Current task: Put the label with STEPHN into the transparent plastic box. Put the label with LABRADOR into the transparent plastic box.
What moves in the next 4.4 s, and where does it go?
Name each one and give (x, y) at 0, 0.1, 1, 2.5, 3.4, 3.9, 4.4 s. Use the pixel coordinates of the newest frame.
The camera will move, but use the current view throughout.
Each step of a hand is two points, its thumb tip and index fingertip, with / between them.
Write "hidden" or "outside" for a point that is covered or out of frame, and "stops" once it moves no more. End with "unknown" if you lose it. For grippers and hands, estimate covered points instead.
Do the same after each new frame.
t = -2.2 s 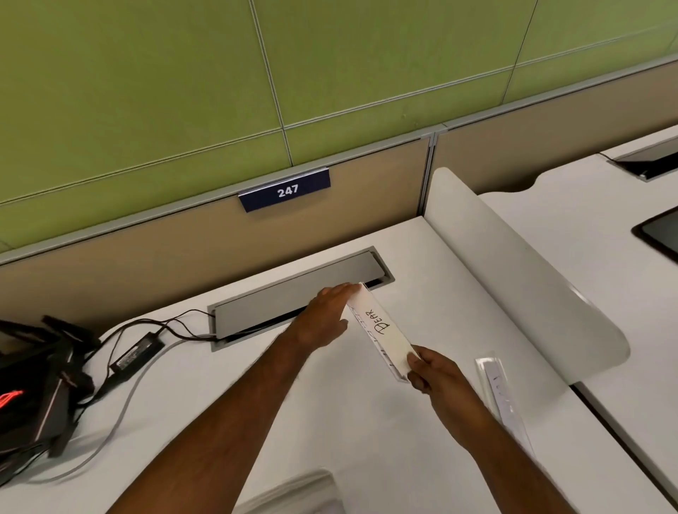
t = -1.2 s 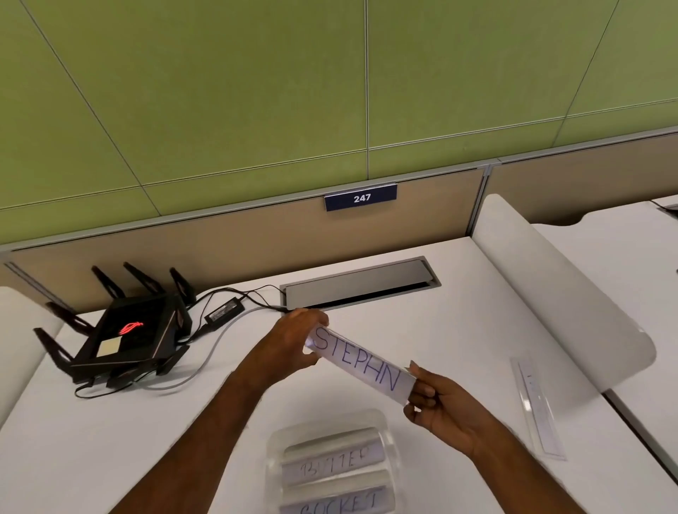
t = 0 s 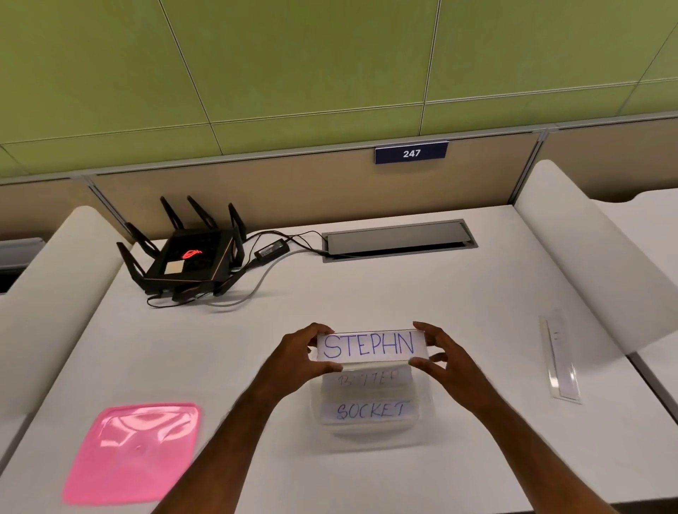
STEPHN label: (372, 346) (371, 346) (369, 353) (368, 376) (380, 377) (366, 378) (366, 378)
left hand: (342, 369)/(332, 338) (342, 371)/(332, 339) (339, 376)/(333, 342) (320, 391)/(322, 385) (348, 360)/(349, 363) (424, 334)/(426, 323) (502, 330)/(504, 308)
right hand: (411, 359)/(414, 325) (411, 359)/(413, 327) (406, 367)/(407, 334) (424, 381)/(413, 378) (418, 350)/(417, 346) (483, 353)/(485, 347) (552, 373)/(565, 360)

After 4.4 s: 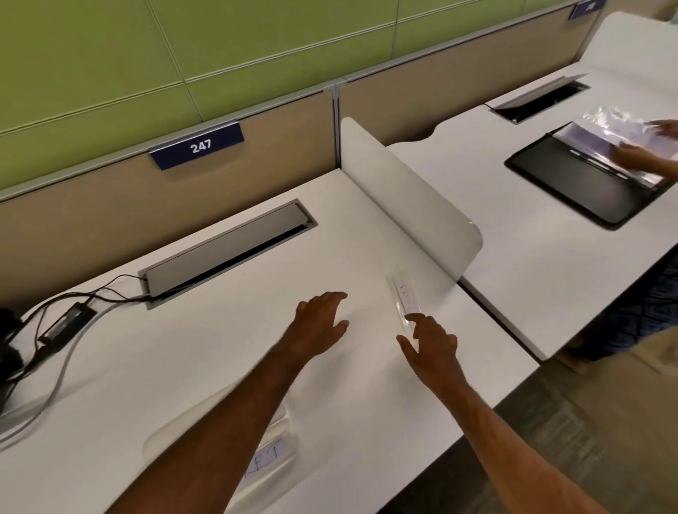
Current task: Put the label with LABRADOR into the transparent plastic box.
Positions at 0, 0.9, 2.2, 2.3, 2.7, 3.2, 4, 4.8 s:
LABRADOR label: (406, 302) (407, 304) (308, 308) (297, 313) (221, 348) (164, 387) (174, 427) (175, 427)
left hand: (346, 319)/(343, 294) (390, 289)/(393, 261) (278, 304)/(282, 259) (265, 310)/(267, 265) (192, 352)/(185, 303) (132, 402)/(114, 356) (121, 454)/(102, 418) (129, 472)/(103, 424)
right hand: (401, 339)/(407, 321) (414, 337)/(417, 326) (342, 320)/(326, 325) (330, 323)/(313, 329) (259, 351)/(242, 361) (202, 371)/(182, 383) (225, 383)/(218, 404) (224, 414)/(219, 370)

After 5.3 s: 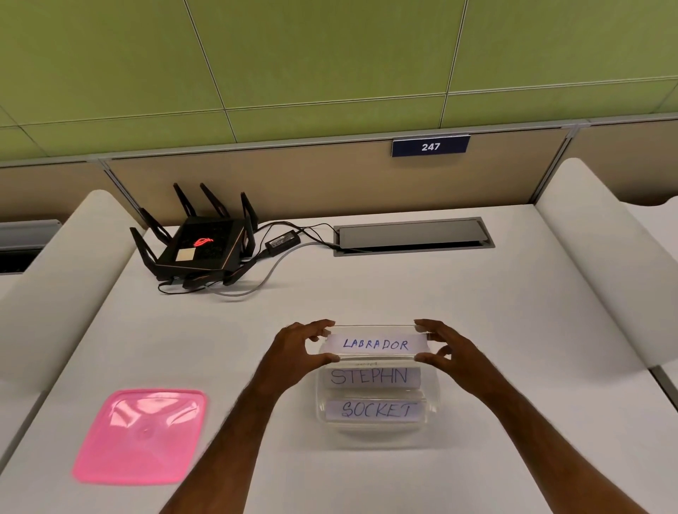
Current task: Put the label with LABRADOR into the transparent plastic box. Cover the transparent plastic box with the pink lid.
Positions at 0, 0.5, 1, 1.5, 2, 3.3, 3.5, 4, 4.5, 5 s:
LABRADOR label: (376, 342) (377, 344) (375, 353) (375, 370) (373, 372) (355, 368) stops
left hand: (340, 359)/(332, 321) (339, 360)/(331, 322) (339, 373)/(331, 341) (339, 387)/(327, 359) (333, 384)/(328, 369) (306, 348)/(305, 340) (276, 352)/(277, 338) (198, 383)/(187, 362) (137, 414)/(116, 400) (117, 432)/(88, 425)
right hand: (416, 355)/(417, 323) (416, 357)/(417, 325) (416, 364)/(415, 336) (413, 374)/(414, 355) (426, 389)/(418, 372) (362, 341)/(363, 326) (332, 339)/(342, 320) (252, 350)/(274, 334) (196, 394)/(225, 371) (178, 439)/(200, 415)

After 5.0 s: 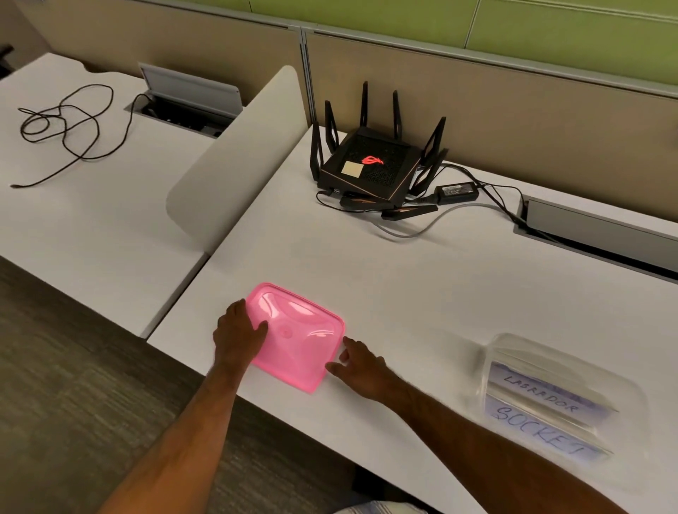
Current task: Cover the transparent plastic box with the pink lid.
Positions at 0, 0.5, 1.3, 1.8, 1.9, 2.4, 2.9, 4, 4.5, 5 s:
pink plastic lid: (290, 335) (301, 321) (415, 264) (498, 276) (504, 279) (546, 316) (560, 383) (569, 408) stops
left hand: (267, 323)/(244, 305) (273, 305)/(250, 290) (359, 234)/(355, 231) (405, 210)/(419, 241) (429, 227)/(423, 242) (474, 284)/(465, 260) (490, 328)/(476, 312) (506, 345)/(509, 336) (504, 345)/(507, 336) (507, 345)/(516, 338)
right hand: (324, 361)/(339, 344) (337, 339)/(351, 320) (479, 299)/(486, 286) (624, 306)/(583, 306) (631, 311)/(595, 314) (644, 345)/(644, 332) (654, 400)/(659, 385) (654, 428)/(656, 408) (638, 416)/(654, 385) (639, 419)/(652, 389)

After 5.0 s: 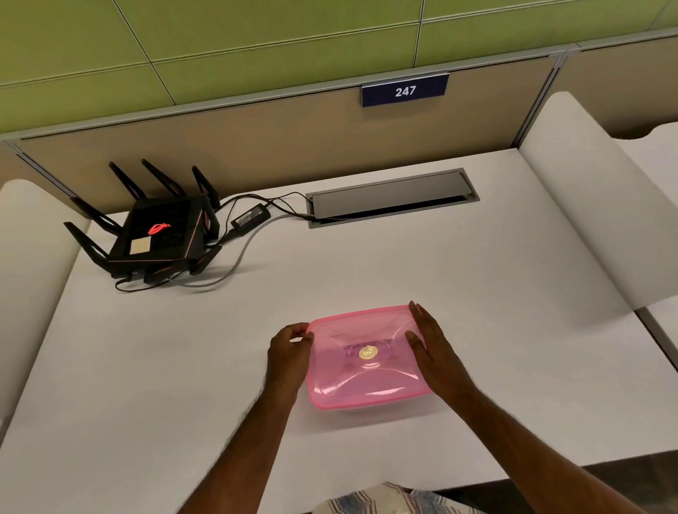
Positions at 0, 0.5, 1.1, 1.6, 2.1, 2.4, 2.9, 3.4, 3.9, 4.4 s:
pink plastic lid: (369, 356) (370, 356) (362, 340) stops
transparent plastic box: (372, 378) (372, 378) (372, 378) (372, 378) (372, 378) (372, 378) (372, 378) (372, 378) (363, 363) (364, 362)
left hand: (308, 334)/(310, 324) (309, 333)/(312, 325) (307, 333)/(304, 355) (305, 337)/(304, 361) (298, 345)/(305, 359) (299, 333)/(296, 356) (313, 288)/(312, 304) (308, 291)/(302, 311) (307, 328)/(299, 339) (312, 327)/(307, 330)
right hand: (412, 333)/(412, 304) (416, 338)/(418, 308) (406, 320)/(409, 294) (406, 319)/(407, 292) (403, 320)/(404, 294) (402, 315)/(406, 294) (386, 278)/(398, 296) (398, 272)/(406, 287) (408, 319)/(422, 327) (407, 317)/(412, 315)

